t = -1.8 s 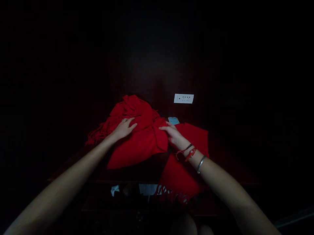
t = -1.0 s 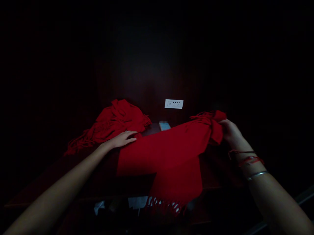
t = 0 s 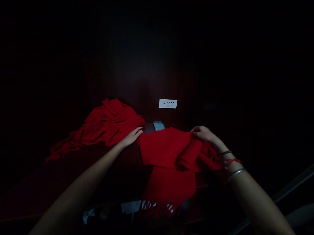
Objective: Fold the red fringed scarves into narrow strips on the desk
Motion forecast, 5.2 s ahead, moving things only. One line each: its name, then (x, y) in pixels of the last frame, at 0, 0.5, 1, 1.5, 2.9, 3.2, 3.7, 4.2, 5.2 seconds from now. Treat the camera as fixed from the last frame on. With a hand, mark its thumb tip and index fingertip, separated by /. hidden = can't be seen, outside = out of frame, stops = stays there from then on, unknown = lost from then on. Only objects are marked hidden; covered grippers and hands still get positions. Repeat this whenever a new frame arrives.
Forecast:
red fringed scarf: (185, 150) (193, 153) (186, 153) (185, 150) (187, 151) (192, 151) (190, 151) (190, 152) (184, 155)
left hand: (142, 131)/(143, 128) (165, 143)/(165, 137) (151, 152)/(151, 144) (145, 139)/(145, 132) (150, 154)/(154, 140) (148, 156)/(152, 146) (146, 142)/(147, 142) (141, 147)/(142, 143) (150, 150)/(147, 141)
right hand: (193, 134)/(190, 135) (175, 143)/(177, 140) (160, 143)/(162, 141) (178, 126)/(178, 127) (166, 136)/(166, 136) (167, 129)/(166, 129) (165, 133)/(164, 131) (163, 139)/(158, 137) (174, 145)/(169, 138)

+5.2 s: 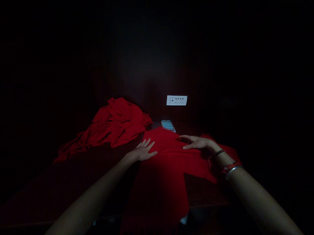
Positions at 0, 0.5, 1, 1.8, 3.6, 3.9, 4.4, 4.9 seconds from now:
red fringed scarf: (197, 161) (199, 162) (196, 154) (200, 170) (195, 154) stops
left hand: (157, 153)/(154, 142) (156, 145)/(154, 140) (156, 146)/(155, 139) (163, 151)/(163, 142) (162, 148)/(157, 139) (158, 147)/(156, 140) (161, 150)/(156, 140) (162, 156)/(155, 144)
right hand: (184, 149)/(178, 139) (190, 146)/(186, 140) unknown

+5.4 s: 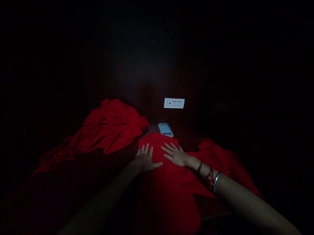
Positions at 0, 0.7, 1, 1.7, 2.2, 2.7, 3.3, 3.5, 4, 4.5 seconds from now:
red fringed scarf: (200, 174) (203, 177) (203, 174) (202, 178) (201, 172) (203, 168) (204, 175) (207, 178) (206, 172) (206, 172)
right hand: (165, 153)/(161, 145) (179, 154)/(179, 151) (183, 153)/(182, 149) (179, 158)/(177, 149) (195, 148)/(189, 144) (197, 141)/(187, 137) (196, 153)/(189, 152) (179, 151)/(174, 145) unknown

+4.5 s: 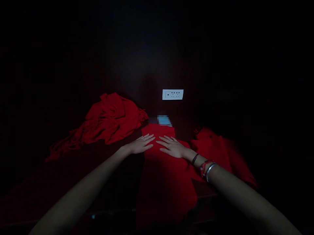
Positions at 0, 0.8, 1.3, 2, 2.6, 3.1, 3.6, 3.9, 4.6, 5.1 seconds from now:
red fringed scarf: (197, 161) (196, 160) (197, 160) (197, 161) (194, 152) (193, 154) (192, 151) (190, 148) (188, 148) (192, 147)
left hand: (153, 146)/(155, 139) (151, 140)/(154, 137) (148, 136)/(150, 134) (161, 144)/(160, 136) (159, 146)/(157, 136) (160, 153)/(160, 137) (164, 156)/(164, 140) (162, 146)/(161, 139) (165, 144)/(161, 135) (164, 146)/(165, 138)
right hand: (161, 151)/(157, 142) (177, 138)/(172, 135) (178, 143)/(172, 141) (176, 139)/(172, 134) (184, 136)/(182, 131) (199, 144)/(199, 144) (179, 143)/(175, 136) (183, 170)/(175, 157) (194, 150)/(188, 144) (229, 153)/(218, 146)

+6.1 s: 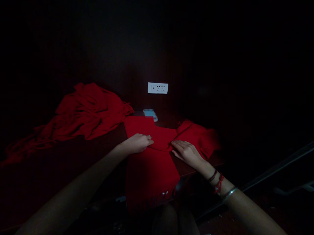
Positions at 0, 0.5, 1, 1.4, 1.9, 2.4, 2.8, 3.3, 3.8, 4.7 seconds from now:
left hand: (146, 144)/(151, 146) (150, 144)/(151, 145) (146, 149)/(147, 150) (150, 139)/(147, 131) (148, 139)/(139, 129) (141, 130)/(135, 125) (138, 131)/(128, 125) (140, 132)/(133, 125) (144, 131)/(140, 125) (142, 137)/(134, 130)
right hand: (174, 152)/(171, 144) (173, 149)/(169, 147) (177, 152)/(176, 154) (168, 138)/(165, 137) (157, 134)/(158, 128) (162, 128)/(162, 128) (161, 125)/(161, 124) (150, 134)/(149, 127) (151, 140)/(155, 130) (154, 131)/(158, 131)

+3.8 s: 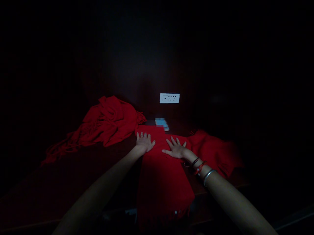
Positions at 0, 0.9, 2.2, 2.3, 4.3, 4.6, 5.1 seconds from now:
red fringed scarf: (189, 145) (189, 144) (190, 144) (191, 145) hidden (192, 141) (213, 138)
red fringed scarf: (162, 174) (162, 174) (162, 175) (163, 174) hidden (178, 174) (224, 174)
left hand: (156, 141)/(152, 134) (154, 147)/(146, 139) unknown
right hand: (163, 150)/(166, 140) (166, 141)/(170, 141) (165, 138)/(167, 136) (166, 136)/(167, 135) unknown

